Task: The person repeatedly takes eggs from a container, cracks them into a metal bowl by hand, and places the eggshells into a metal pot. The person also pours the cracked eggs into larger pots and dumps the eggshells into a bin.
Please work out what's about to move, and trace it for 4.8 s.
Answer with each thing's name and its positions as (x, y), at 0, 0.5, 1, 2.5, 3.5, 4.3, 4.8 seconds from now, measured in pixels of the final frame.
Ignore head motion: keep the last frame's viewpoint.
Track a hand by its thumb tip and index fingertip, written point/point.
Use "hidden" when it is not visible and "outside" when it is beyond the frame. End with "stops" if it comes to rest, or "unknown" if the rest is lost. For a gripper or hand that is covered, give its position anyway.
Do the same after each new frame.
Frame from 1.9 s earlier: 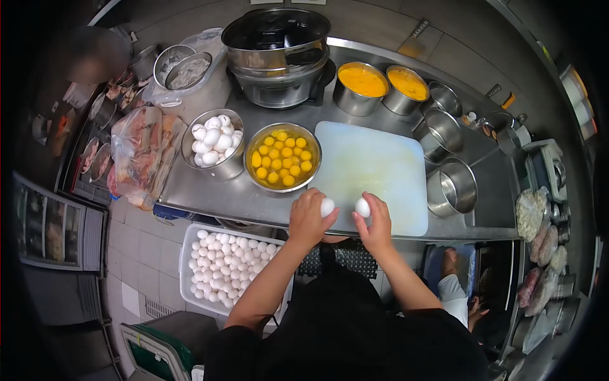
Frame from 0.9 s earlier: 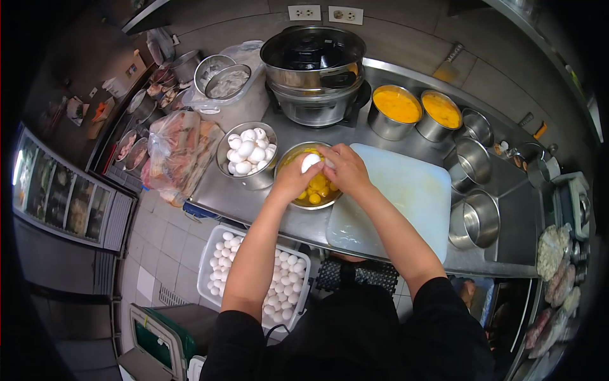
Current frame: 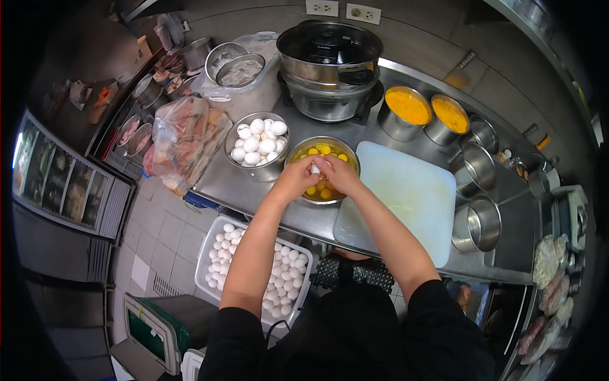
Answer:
white egg: (315, 169) (265, 132) hidden hidden hidden hidden hidden
white egg: hidden hidden hidden (350, 196) (257, 141) hidden hidden
white egg: hidden hidden hidden (378, 204) (342, 169) (323, 166) (313, 147)
left hand: (319, 176)/(320, 157) (265, 146)/(259, 122) (231, 256)/(229, 251) (348, 184)/(353, 195) (269, 145)/(249, 129) (328, 173)/(325, 156) (308, 157)/(311, 138)
right hand: (315, 157)/(319, 162) (268, 124)/(277, 110) (266, 255)/(260, 247) (372, 201)/(375, 187) (340, 154)/(337, 159) (322, 150)/(326, 160) (312, 142)/(317, 137)

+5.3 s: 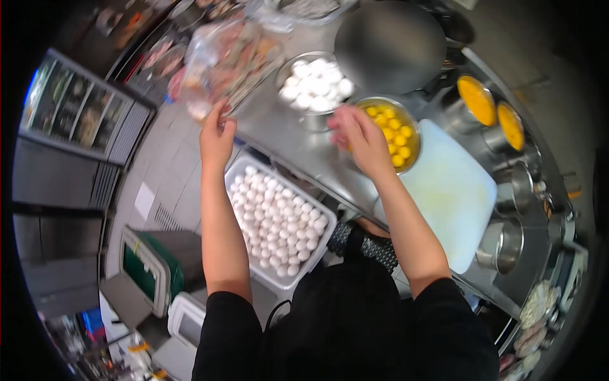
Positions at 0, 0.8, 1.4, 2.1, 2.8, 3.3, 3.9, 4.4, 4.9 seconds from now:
white egg: hidden hidden (358, 218) (408, 165) (405, 139) (304, 68) hidden hidden hidden
white egg: hidden hidden (416, 235) (424, 176) (418, 138) (415, 151) (394, 131) (387, 87) hidden
left hand: (236, 119)/(228, 100) (253, 195)/(249, 187) (367, 223)/(360, 204) (406, 146)/(413, 163) (412, 121)/(409, 133) (315, 61)/(292, 56) (397, 139)/(399, 120) (388, 103)/(389, 73) (325, 110)/(317, 114)
right hand: (340, 118)/(333, 114) (275, 200)/(279, 191) (407, 237)/(418, 221) (415, 173)/(416, 159) (412, 135)/(406, 122) (409, 138)/(406, 140) (398, 117)/(388, 131) (386, 87)/(392, 67) (424, 146)/(424, 147)

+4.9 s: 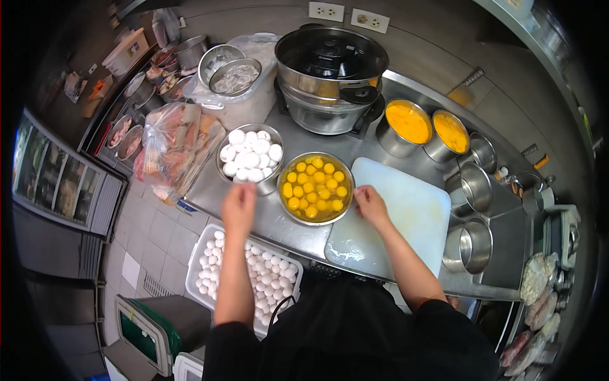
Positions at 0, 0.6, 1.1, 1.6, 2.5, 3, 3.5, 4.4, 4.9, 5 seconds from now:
shallow metal mixing bowl: (316, 189) (318, 189) (359, 185) (458, 173) (506, 164) (512, 160) (515, 147) (307, 203) (313, 196) (313, 196)
left hand: (253, 184)/(249, 188) (291, 205)/(289, 209) (330, 198)/(328, 201) (369, 203)/(369, 202) (301, 249)/(304, 260) (303, 259)/(306, 268) (299, 265)/(303, 274) (228, 307)/(234, 311) (222, 271)/(211, 267) (222, 271)/(212, 267)
right hand: (355, 187)/(358, 187) (348, 196)/(353, 203) (395, 195)/(395, 202) (485, 192)/(481, 197) (524, 177)/(521, 180) (528, 165)/(527, 168) (524, 150)/(528, 149) (339, 202)/(348, 205) (248, 264)/(243, 254) (249, 263)/(244, 255)

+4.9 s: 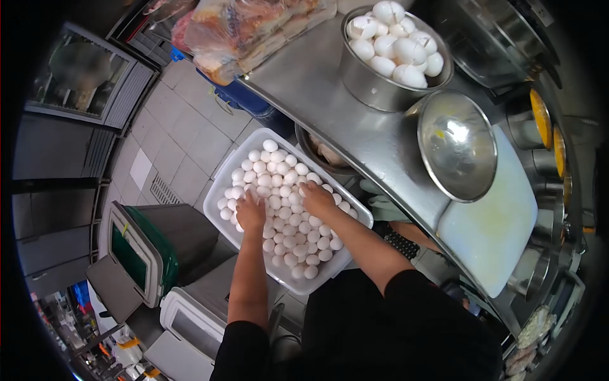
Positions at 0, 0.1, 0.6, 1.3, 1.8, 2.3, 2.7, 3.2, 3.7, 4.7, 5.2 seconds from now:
metal eggshell pot: (394, 57) (394, 57) (394, 57) (394, 57) (394, 57) (394, 57) (394, 57) (394, 57) (394, 57) (233, 210) (132, 266)
white egg: hidden hidden (327, 242) (491, 208) (504, 156) (491, 153) hidden hidden hidden hidden hidden
white egg: hidden hidden (379, 268) (511, 232) (506, 200) (494, 160) (480, 165) (490, 65) hidden hidden hidden
left hand: (262, 197)/(248, 188) (261, 197)/(249, 188) (328, 236)/(333, 228) (502, 213)/(490, 201) (517, 161)/(503, 160) (506, 175)/(500, 144) (489, 177)/(495, 148) (486, 76)/(500, 45) (381, 82)/(364, 51) (204, 343)/(180, 336) (124, 308)/(123, 305)
right hand: (305, 197)/(302, 182) (304, 195)/(299, 182) (377, 275)/(374, 256) (507, 231)/(515, 213) (505, 161)/(508, 138) (509, 142)/(486, 146) (494, 147)/(482, 151) (503, 65)/(496, 45) (454, 229)/(449, 215) (266, 209)/(253, 188) (103, 265)/(110, 257)

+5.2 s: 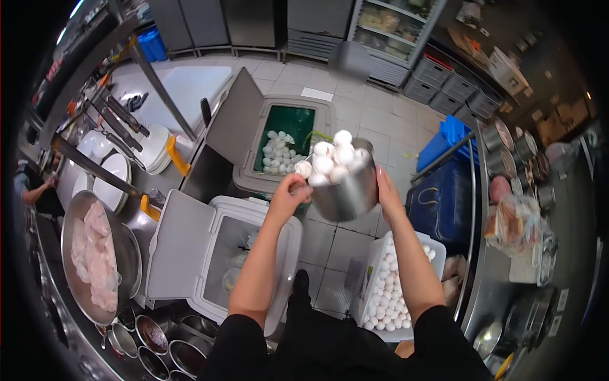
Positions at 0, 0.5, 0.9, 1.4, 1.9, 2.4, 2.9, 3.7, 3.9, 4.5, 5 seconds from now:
metal eggshell pot: (341, 181) (291, 147) (353, 187) (503, 289) (502, 298) stops
white egg: hidden hidden hidden hidden hidden hidden (441, 351) (480, 344) (486, 337) (493, 294) (493, 294)
white egg: hidden hidden hidden hidden hidden hidden outside (474, 348) (479, 343) (481, 335) (484, 333)
left hand: (309, 187)/(304, 181) (263, 152)/(275, 163) (333, 206)/(328, 197) (494, 306)/(498, 299) (493, 303)/(497, 295) (416, 295)/(423, 292) (461, 369)/(468, 361) (501, 357)/(494, 359) (502, 356)/(496, 354) (511, 336)/(519, 324) (498, 351)/(504, 349)
right hand: (379, 167)/(371, 166) (283, 113)/(298, 118) (390, 200)/(386, 194) (463, 343)/(464, 336) (419, 329)/(424, 323) (415, 310)/(421, 309) outside (492, 362)/(498, 357) (495, 359)/(501, 354) (506, 350)/(500, 346) (505, 349)/(500, 350)

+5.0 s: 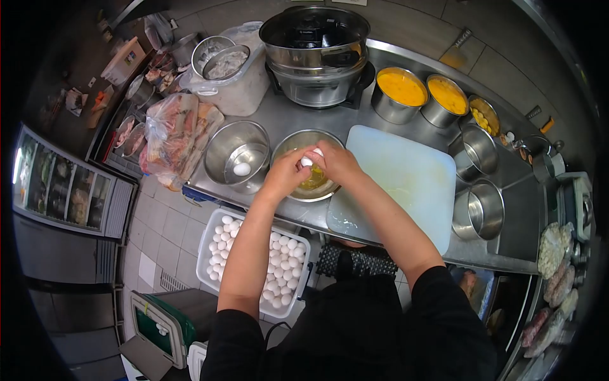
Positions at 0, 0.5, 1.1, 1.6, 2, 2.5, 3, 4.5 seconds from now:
white egg: (310, 158) (249, 127) (244, 158) (244, 158) (244, 158) (244, 158) (244, 158) hidden
white egg: hidden hidden hidden (236, 262) (284, 250) (360, 212) (315, 164) (227, 166)
white egg: hidden hidden hidden (254, 256) (326, 259) (391, 212) (334, 165) (304, 150)
left hand: (308, 168)/(313, 148) (245, 141)/(240, 117) (240, 264)/(236, 253) (241, 264)/(234, 256) (293, 248)/(287, 240) (369, 214)/(358, 203) (319, 158)/(323, 159) (302, 159)/(306, 139)
right hand: (307, 152)/(319, 150) (238, 126)/(246, 108) (263, 265)/(260, 258) (257, 262)/(256, 258) (322, 261)/(319, 249) (382, 211)/(394, 198) (329, 167)/(324, 152) (301, 148)/(311, 142)

